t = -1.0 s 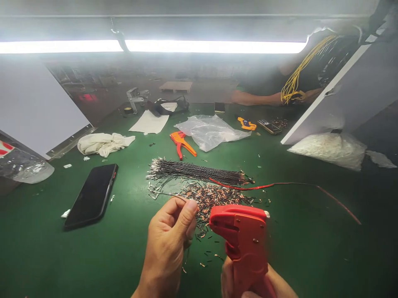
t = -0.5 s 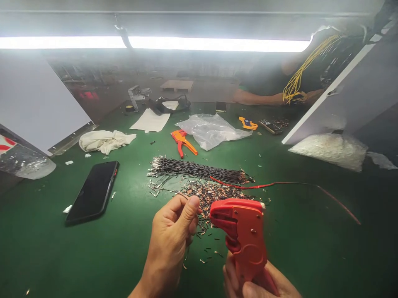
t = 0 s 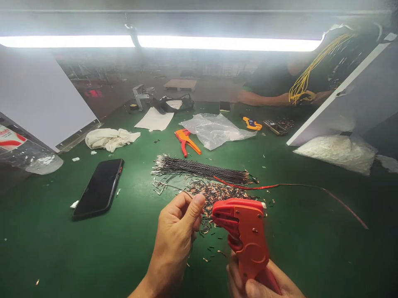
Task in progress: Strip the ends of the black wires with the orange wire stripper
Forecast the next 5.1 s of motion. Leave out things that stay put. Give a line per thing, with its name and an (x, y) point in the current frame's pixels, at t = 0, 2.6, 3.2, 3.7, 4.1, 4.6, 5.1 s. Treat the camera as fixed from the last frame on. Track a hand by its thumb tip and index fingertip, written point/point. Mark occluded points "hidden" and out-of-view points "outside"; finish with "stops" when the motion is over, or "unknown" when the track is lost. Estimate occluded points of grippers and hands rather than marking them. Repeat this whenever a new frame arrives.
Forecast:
orange and red wire stripper: (250, 238) (254, 240) (256, 241) (266, 230) (277, 219) (274, 227) (273, 229)
black wire with metal terminal: (190, 196) (179, 217) (179, 216) (173, 207) (205, 212) (215, 221) (212, 220)
left hand: (205, 192)/(194, 221) (207, 214)/(211, 219) (207, 213)/(210, 217) (196, 206)/(199, 214) (220, 211)/(219, 230) (224, 217)/(222, 240) (216, 214)/(218, 235)
right hand: (251, 292)/(246, 294) outside/(246, 293) outside/(238, 283) unknown

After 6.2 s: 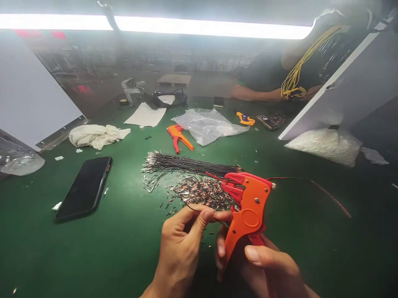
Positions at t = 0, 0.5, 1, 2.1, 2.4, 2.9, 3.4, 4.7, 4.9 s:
orange and red wire stripper: (251, 214) (259, 211) (248, 223) (234, 230) (235, 232) (236, 238) (243, 216) (238, 210) (244, 211)
black wire with metal terminal: (200, 211) (201, 209) (175, 201) (199, 229) (198, 236) (200, 254) (178, 232) (176, 225) (174, 232)
left hand: (213, 209)/(216, 218) (211, 208)/(214, 224) (184, 200)/(183, 224) (206, 226)/(212, 249) (207, 231)/(212, 257) (215, 237)/(212, 263) (190, 225)/(204, 243) (189, 220)/(199, 236) (192, 224)/(201, 242)
right hand: (249, 249)/(221, 217) (255, 243)/(226, 220) (249, 268)/(217, 233) (231, 260)/(218, 267) (232, 261)/(220, 271) (233, 264)/(228, 284) (255, 284)/(224, 224) (240, 242)/(218, 214) (255, 249)/(222, 224)

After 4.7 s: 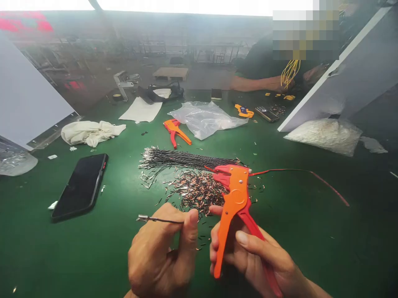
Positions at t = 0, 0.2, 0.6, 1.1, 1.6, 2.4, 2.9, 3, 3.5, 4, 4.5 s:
orange and red wire stripper: (237, 203) (243, 204) (238, 219) (241, 209) (234, 220) (239, 221) (240, 224) (238, 221) (239, 219) (263, 217) (255, 210)
black wire with metal terminal: (172, 221) (171, 228) (173, 233) (164, 232) (176, 234) (217, 240) (222, 242) (222, 240) (199, 254) (194, 219) (199, 207)
left hand: (186, 216)/(197, 231) (189, 219)/(199, 237) (189, 222)/(202, 237) (184, 221)/(199, 232) (191, 224)/(201, 245) (208, 248)/(218, 252) (212, 249)/(219, 255) (212, 248)/(219, 255) (208, 231)/(216, 247) (204, 218)/(220, 224) (207, 207)/(211, 218)
right hand: (239, 235)/(217, 208) (254, 242)/(221, 218) (245, 270)/(227, 268) (245, 243)/(232, 250) (252, 294)/(211, 259) (249, 290)/(223, 270) (247, 278)/(231, 281) (243, 270)/(232, 275) (245, 261)/(235, 273) (265, 279)/(217, 218) (262, 262)/(214, 212)

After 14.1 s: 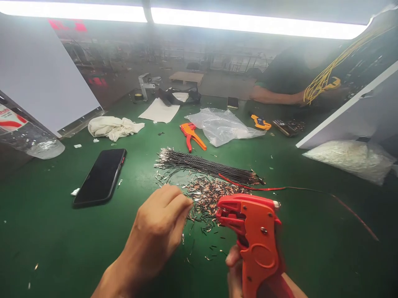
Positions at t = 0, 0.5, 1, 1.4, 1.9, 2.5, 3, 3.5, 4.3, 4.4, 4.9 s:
orange and red wire stripper: (260, 244) (262, 216) (257, 225) (257, 228) (263, 234) (266, 217) (263, 226) (258, 232) (265, 224) (270, 223) (254, 229)
black wire with metal terminal: (190, 211) (218, 229) (220, 237) (223, 245) (185, 238) (202, 230) (215, 224) (218, 229) hidden hidden hidden
left hand: (188, 203)/(193, 212) (202, 221)/(211, 234) (211, 226)/(211, 236) (214, 232)/(208, 246) (196, 215)/(194, 229) (197, 218)/(209, 215) (205, 225)/(216, 230) (207, 225)/(215, 233) (198, 214)/(205, 220) (196, 209)/(201, 215) (207, 223)/(215, 224)
right hand: (259, 247)/(224, 265) (262, 251)/(241, 227) (257, 263)/(226, 248) (260, 275)/(235, 259) (263, 279)/(236, 265) (265, 253)/(234, 212) (266, 274)/(230, 233) (266, 284)/(224, 233) (270, 267)/(231, 232) (270, 269)/(238, 233) (259, 282)/(229, 243)

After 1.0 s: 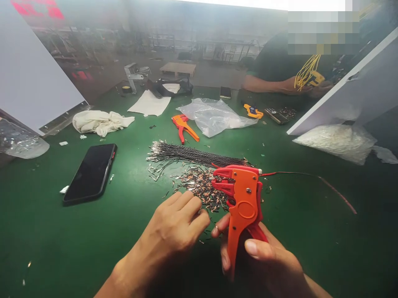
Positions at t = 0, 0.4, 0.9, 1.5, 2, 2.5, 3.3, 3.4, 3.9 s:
orange and red wire stripper: (246, 207) (246, 210) (250, 214) (254, 200) (251, 208) (246, 213) (252, 205) (257, 204) (243, 211)
black wire with metal terminal: (211, 222) (213, 229) (177, 225) (193, 217) (206, 210) (209, 215) hidden hidden hidden
left hand: (202, 212)/(203, 221) (204, 217)/(200, 231) (187, 203)/(187, 216) (188, 206)/(200, 203) (197, 212)/(208, 215) (198, 212)/(206, 218) (189, 202)/(196, 207) (187, 197)/(192, 202) (197, 209)/(205, 210)
right hand: (245, 241)/(217, 231) (248, 251)/(225, 240) (250, 254)/(226, 245) (252, 232)/(225, 198) (252, 250)/(220, 217) (253, 258)/(215, 218) (256, 244)/(221, 216) (257, 245)/(228, 216) (246, 257)/(219, 226)

